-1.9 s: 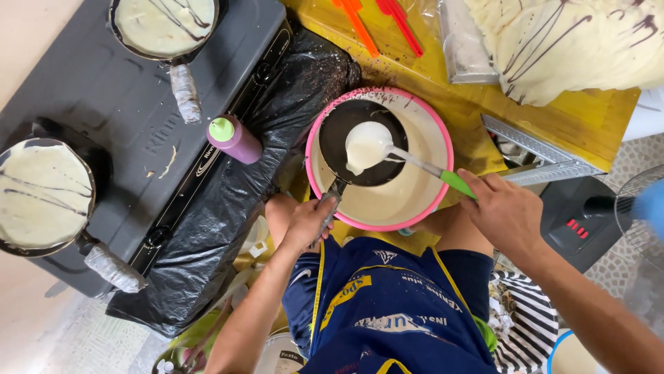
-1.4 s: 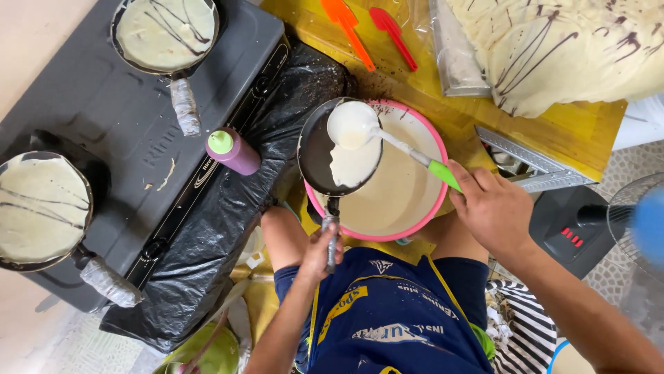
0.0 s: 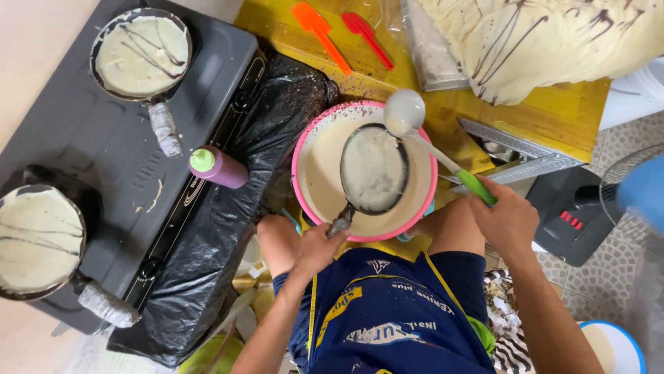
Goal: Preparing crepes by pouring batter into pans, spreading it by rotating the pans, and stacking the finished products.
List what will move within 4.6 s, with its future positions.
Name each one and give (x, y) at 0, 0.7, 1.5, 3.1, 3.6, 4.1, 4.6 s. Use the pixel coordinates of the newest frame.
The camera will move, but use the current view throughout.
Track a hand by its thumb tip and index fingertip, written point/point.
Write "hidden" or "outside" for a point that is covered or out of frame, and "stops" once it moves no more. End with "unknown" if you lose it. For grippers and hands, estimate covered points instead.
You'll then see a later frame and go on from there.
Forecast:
small black crepe pan with wrapped handle: (373, 169) (353, 173) (347, 164) (46, 228) stops
small black crepe pan with wrapped handle: (35, 242) (35, 242) (28, 255) (544, 40) (279, 89) (335, 11) outside
metal ladle with green handle: (436, 152) (401, 220) (413, 224) stops
thin crepe with chocolate stripes: (35, 240) (35, 240) (28, 253) hidden (510, 60) (510, 60) (515, 75)
thin crepe with chocolate stripes: hidden hidden (346, 165) (46, 227) stops
left hand: (348, 232)/(339, 238) (303, 231)/(303, 234) (291, 240)/(297, 245) unknown
right hand: (471, 199)/(476, 179) (419, 236)/(417, 222) (89, 305)/(107, 302) (510, 142)/(546, 112) (383, 179)/(347, 202) (495, 91)/(495, 87) (535, 48)/(547, 40)

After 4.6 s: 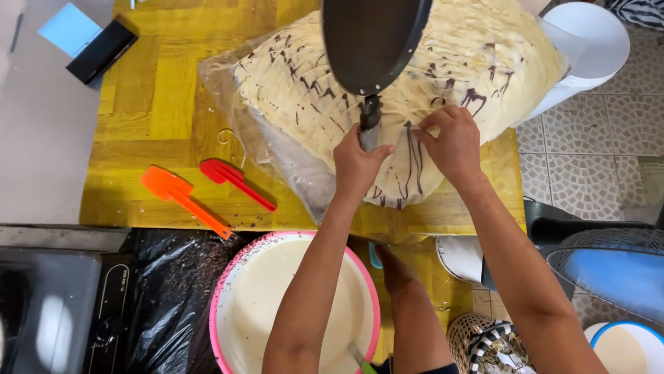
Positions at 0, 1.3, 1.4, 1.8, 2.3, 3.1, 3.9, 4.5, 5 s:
small black crepe pan with wrapped handle: (373, 39) (435, 51) (440, 56) (405, 44) (172, 228) outside outside outside outside
metal ladle with green handle: (361, 359) (361, 359) (361, 359) (361, 359) (361, 359) (361, 359) (361, 359) (351, 343) (343, 328)
thin crepe with chocolate stripes: (409, 166) (416, 168) (418, 174) (404, 170) (395, 157) stops
left hand: (395, 146)/(370, 126) (402, 158)/(396, 142) (407, 173)/(402, 157) (393, 149)/(378, 128) (267, 356)/(272, 361) outside outside outside outside
right hand: (416, 135)/(424, 127) (439, 153)/(438, 144) (445, 165)/(444, 156) (425, 148)/(430, 131) (334, 288)/(328, 281) outside outside/(257, 350) outside/(256, 351) (388, 326)/(385, 325)

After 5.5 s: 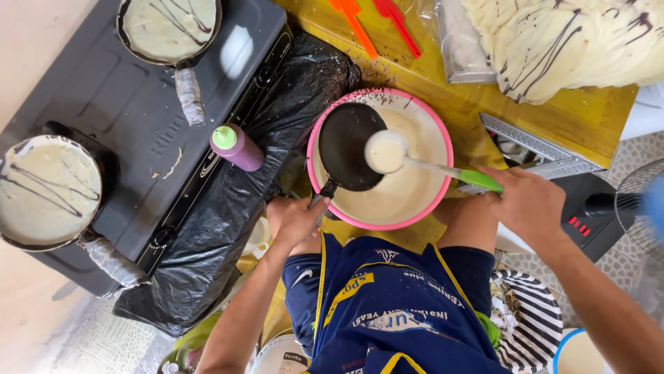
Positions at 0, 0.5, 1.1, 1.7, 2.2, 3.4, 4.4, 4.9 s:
small black crepe pan with wrapped handle: (354, 146) (328, 130) (352, 101) (408, 151) (374, 146) (363, 130) (169, 19) (173, 23)
small black crepe pan with wrapped handle: (169, 25) (169, 25) (169, 25) (169, 25) (169, 25) (169, 17) outside outside
metal ladle with green handle: (431, 167) (403, 111) (398, 144) (440, 141) (439, 180) hidden (431, 214) (431, 214)
thin crepe with chocolate stripes: (169, 25) (169, 25) (169, 25) (169, 25) (169, 25) (158, 13) outside outside
left hand: (327, 198)/(312, 218) (312, 188)/(319, 208) (356, 183)/(357, 196) (373, 214)/(365, 223) (335, 207)/(317, 218) (354, 202)/(349, 217) (202, 70)/(234, 60) (290, 176)/(312, 178)
right hand: (494, 191)/(482, 168) (467, 151)/(453, 131) (469, 176)/(451, 158) (481, 186)/(482, 163) (480, 204)/(467, 187) (160, 94)/(191, 101) (505, 33)/(502, 20) outside

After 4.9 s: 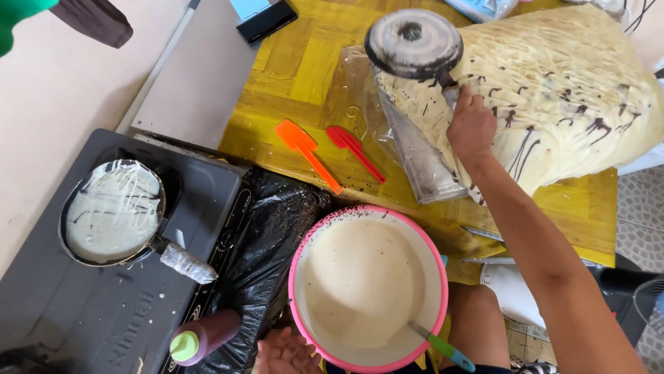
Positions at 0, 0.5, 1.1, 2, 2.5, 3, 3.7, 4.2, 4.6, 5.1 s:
small black crepe pan with wrapped handle: (413, 44) (300, 111) (395, 4) (378, 11) (367, 16) (258, 129) outside outside (349, 345) (331, 349)
purple squeeze bottle with green cap: (205, 336) (205, 336) (205, 336) (205, 336) (205, 336) (205, 336) (205, 336) (240, 313) (391, 316) (428, 356)
thin crepe with chocolate stripes: (428, 63) (427, 60) (432, 56) (423, 50) (399, 66) (405, 74) stops
left hand: (264, 338)/(290, 328) (373, 194)/(362, 196) (422, 73)/(401, 56) (425, 10)/outside (392, 53)/(376, 27) (353, 245)/(338, 236) outside outside outside outside
right hand: (461, 116)/(466, 85) (370, 169)/(352, 212) (434, 85)/(430, 77) (454, 9)/(454, 5) (416, 81)/(408, 72) (470, 65)/(469, 64) (329, 307)/(296, 286) (225, 329)/(245, 285) (395, 343)/(384, 297) (406, 373)/(410, 323)

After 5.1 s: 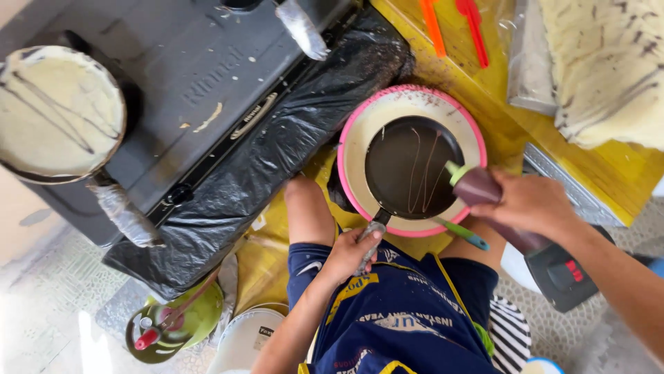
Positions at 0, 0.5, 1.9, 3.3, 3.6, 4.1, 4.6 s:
small black crepe pan with wrapped handle: (414, 167) (180, 174) (411, 131) (467, 152) (473, 152) (456, 156) (435, 159)
metal ladle with green handle: (459, 231) (459, 231) (472, 161) (522, 156) (516, 152) (473, 203) (444, 219)
purple squeeze bottle with green cap: (496, 204) (291, 119) stops
left hand: (380, 232)/(374, 248) (267, 281)/(271, 281) (374, 181)/(365, 197) (411, 213)/(398, 220) (416, 218)/(406, 226) (386, 199)/(370, 202) (357, 198)/(359, 197)
right hand: (470, 210)/(482, 180) (276, 141)/(300, 97) (520, 206)/(516, 186) (539, 213)/(552, 189) (534, 210)/(548, 187) (497, 235)/(494, 218) (458, 242)/(455, 221)

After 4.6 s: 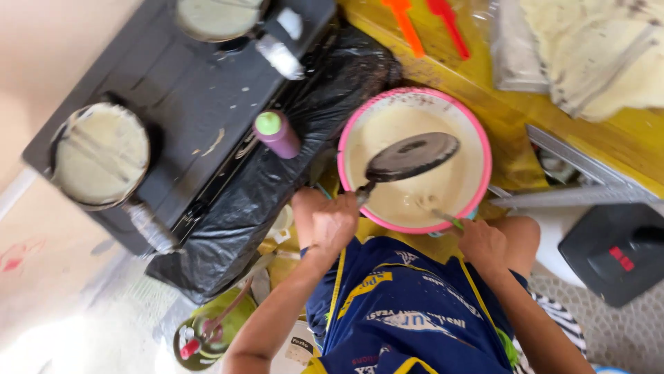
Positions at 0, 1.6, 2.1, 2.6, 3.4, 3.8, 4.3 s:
small black crepe pan with wrapped handle: (101, 156) (391, 41) outside outside (190, 201) (358, 183) (420, 185)
small black crepe pan with wrapped handle: (413, 157) (101, 167) (108, 163) stops
metal ladle with green handle: (444, 216) (467, 230) stops
purple squeeze bottle with green cap: (277, 135) (277, 135) (277, 135) (277, 135) (283, 136) (420, 206) (492, 218)
thin crepe with chocolate stripes: (101, 155) (391, 41) outside outside hidden hidden hidden
left hand: (344, 202)/(347, 200) (154, 227)/(156, 218) unknown
right hand: (462, 238)/(459, 217) (460, 135)/(431, 126) (576, 34)/outside outside (274, 159)/(293, 113) (402, 221)/(406, 180) (474, 226)/(487, 194)

